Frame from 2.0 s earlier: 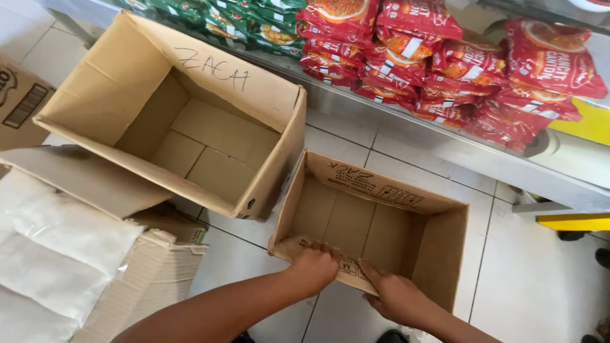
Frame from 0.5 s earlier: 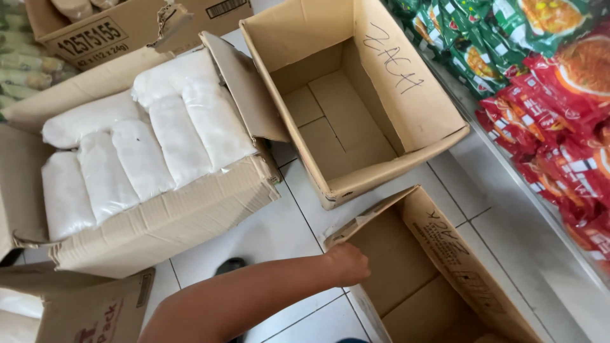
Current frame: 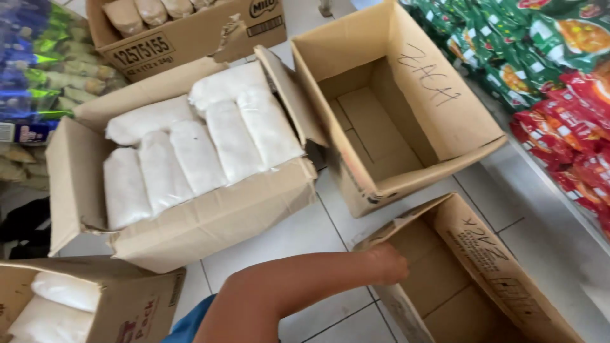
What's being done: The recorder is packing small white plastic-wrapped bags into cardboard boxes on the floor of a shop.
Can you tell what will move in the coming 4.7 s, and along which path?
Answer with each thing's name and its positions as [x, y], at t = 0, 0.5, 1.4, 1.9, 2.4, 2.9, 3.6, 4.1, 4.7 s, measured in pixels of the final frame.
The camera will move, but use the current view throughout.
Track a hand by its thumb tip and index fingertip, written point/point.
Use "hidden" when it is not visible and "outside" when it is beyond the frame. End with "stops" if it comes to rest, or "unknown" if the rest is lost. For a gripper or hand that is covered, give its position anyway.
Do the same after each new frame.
small brown cardboard box marked ZACK: [457, 281] [453, 257] [437, 261] [422, 262] stops
large torn cardboard box of white bags: [186, 162] [186, 162] [186, 162] [186, 162] [219, 175] [219, 167] [203, 158] [207, 174] [232, 173]
left hand: [389, 275]/[389, 275] [420, 267]/[424, 264] [429, 255]/[434, 253] [224, 185]/[215, 159] [110, 227]/[68, 215] [108, 232]/[73, 217] [168, 235]/[142, 212] [168, 249]/[148, 231] [136, 225]/[137, 222]

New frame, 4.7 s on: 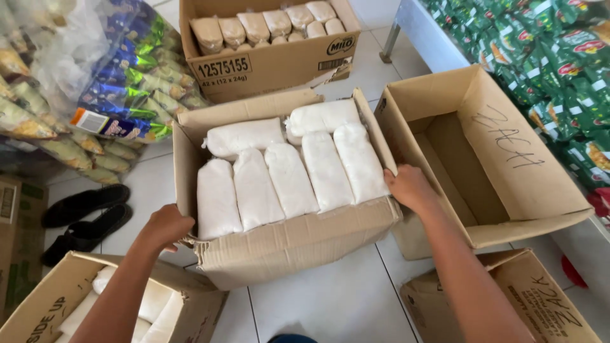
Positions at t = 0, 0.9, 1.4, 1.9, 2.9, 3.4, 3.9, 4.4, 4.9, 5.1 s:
large torn cardboard box of white bags: [284, 186] [275, 203] [254, 216] [263, 218] [270, 189] stops
white plastic-wrapped bag: [360, 162] [345, 245] [340, 238] [358, 230] [369, 232] [394, 243] [561, 280] [478, 286] [445, 286] [436, 285]
white plastic-wrapped bag: [327, 171] [306, 227] [295, 233] [318, 223] stops
white plastic-wrapped bag: [291, 180] [276, 206] [270, 229] [284, 218] stops
white plastic-wrapped bag: [323, 119] [344, 174] [326, 170] [333, 162] stops
left hand: [190, 223]/[187, 220] [179, 180]/[174, 179] [153, 241]/[152, 231] unknown
right hand: [386, 171]/[399, 180] [367, 288]/[373, 283] [384, 263]/[390, 272] [389, 263]/[403, 242] [370, 241]/[401, 206] [390, 263]/[395, 227] [556, 286]/[562, 256] [496, 282]/[486, 272] [453, 273]/[447, 273] [442, 271]/[438, 273]

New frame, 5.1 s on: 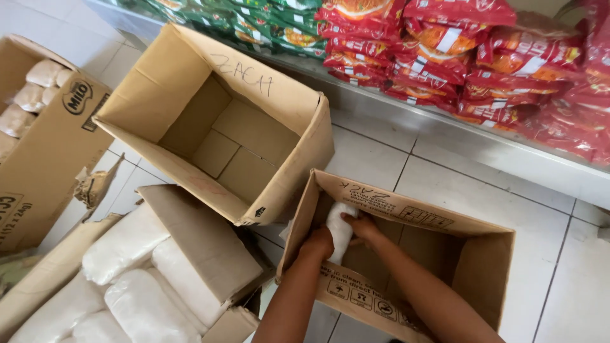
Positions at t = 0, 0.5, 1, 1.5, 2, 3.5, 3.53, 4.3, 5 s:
small brown cardboard box marked ZACK: [400, 257] [400, 257] [400, 257] [400, 257] [405, 256] [406, 244] [406, 245] [418, 239] [418, 239]
white plastic-wrapped bag: [340, 229] [331, 221] [330, 216] [328, 211] [343, 209] stops
white plastic-wrapped bag: [151, 308] [151, 308] [151, 308] [151, 308] [151, 308] [151, 308] [151, 308] [151, 308] [175, 313]
left hand: [341, 231]/[335, 211] [330, 244]/[324, 223] [337, 246]/[329, 226] [335, 242]/[333, 239] [334, 301]/[332, 292] [353, 304]/[356, 307] [353, 305]/[355, 307] outside/[90, 335] outside/[126, 328]
right hand: [340, 209]/[346, 207] [345, 208]/[352, 204] [339, 216]/[342, 203] [337, 224]/[336, 217] [346, 212]/[340, 200] [387, 207]/[396, 201] [386, 207]/[395, 200] [187, 304]/[187, 271] [158, 328]/[177, 274]

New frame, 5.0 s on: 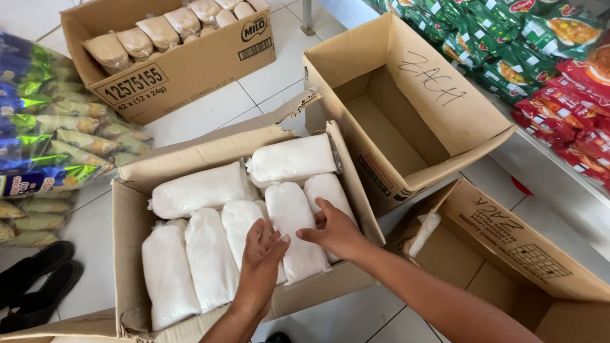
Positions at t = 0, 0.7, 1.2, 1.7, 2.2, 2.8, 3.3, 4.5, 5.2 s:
white plastic-wrapped bag: [295, 232] [302, 223] [415, 249] [481, 281] [444, 260] [439, 259] [438, 263] [438, 275] [434, 258]
left hand: [284, 240]/[261, 220] [299, 238]/[281, 213] [428, 261]/[401, 215] [498, 279]/[475, 265] [468, 269]/[457, 247] [440, 250]/[446, 233] [428, 252]/[433, 231] [425, 268]/[421, 250] [412, 276]/[421, 253]
right hand: [299, 234]/[316, 201] [310, 245]/[316, 217] [445, 253]/[431, 219] [495, 270]/[479, 271] [452, 255]/[447, 253] [445, 257]/[455, 249] [448, 259]/[462, 252] [443, 240]/[443, 221] [442, 273]/[454, 247]

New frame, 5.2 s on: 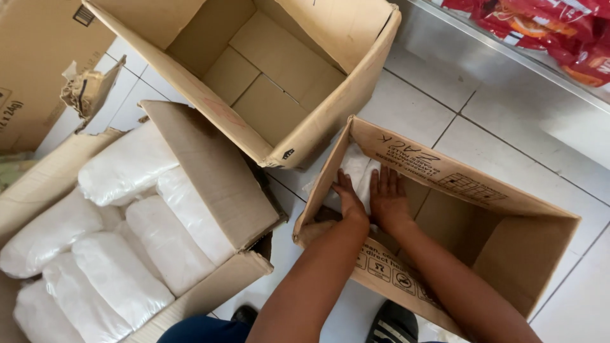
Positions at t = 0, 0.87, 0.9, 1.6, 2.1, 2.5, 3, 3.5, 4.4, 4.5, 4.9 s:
white plastic-wrapped bag: [122, 278] [122, 278] [122, 278] [138, 267] [134, 273] [115, 287] [96, 296] [391, 233] [414, 209] stops
left hand: [344, 216]/[351, 186] [272, 261]/[264, 196] [236, 256]/[226, 198] [83, 264]/[43, 252] [81, 275]/[49, 258] [50, 313]/[29, 278] outside [382, 262]/[387, 231] [405, 191]/[404, 185] [405, 202]/[405, 192] [400, 231]/[413, 209]
right hand: [372, 203]/[377, 171] [315, 261]/[310, 230] [300, 264]/[295, 233] [104, 314]/[107, 262] [101, 312]/[124, 255] [90, 324]/[118, 273] outside/[83, 302] [382, 251]/[383, 214] [418, 202]/[420, 194] [418, 201]/[418, 194] [414, 198]/[427, 190]

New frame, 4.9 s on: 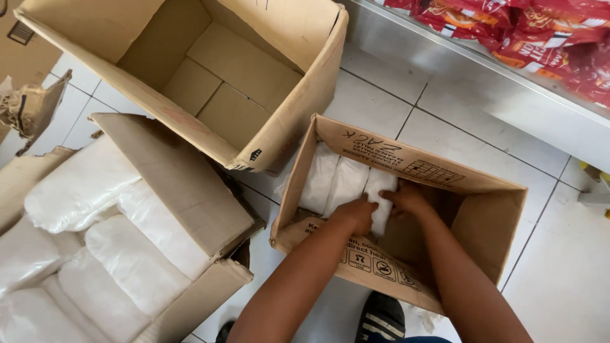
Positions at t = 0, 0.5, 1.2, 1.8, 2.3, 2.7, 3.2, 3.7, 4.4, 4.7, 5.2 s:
small brown cardboard box marked ZACK: [400, 214] [400, 214] [400, 214] [400, 214] [400, 214] [400, 214] [400, 214] [400, 214] [400, 214] [400, 214] [399, 201]
white plastic-wrapped bag: [380, 200] [379, 199] [377, 200] [359, 212] stops
white plastic-wrapped bag: [81, 184] [81, 184] [81, 184] [81, 184] [81, 184] [108, 168] [112, 164] [103, 172] [72, 158] [308, 180] [413, 196]
left hand: [369, 225]/[378, 204] [361, 233]/[372, 216] [356, 237]/[369, 219] [354, 245]/[338, 241] outside [41, 169]/[16, 173] [78, 185]/[54, 183] [72, 203]/[47, 176] outside [263, 221]/[223, 156] [414, 296]/[377, 217]
right hand: [379, 193]/[391, 184] [386, 194]/[395, 191] [378, 215]/[385, 218] [369, 212]/[369, 202] [69, 198]/[62, 180] [55, 171]/[29, 140] [77, 175]/[33, 137] [78, 200]/[17, 155] [45, 236]/[38, 153] [290, 217]/[293, 157] [404, 205]/[415, 179]

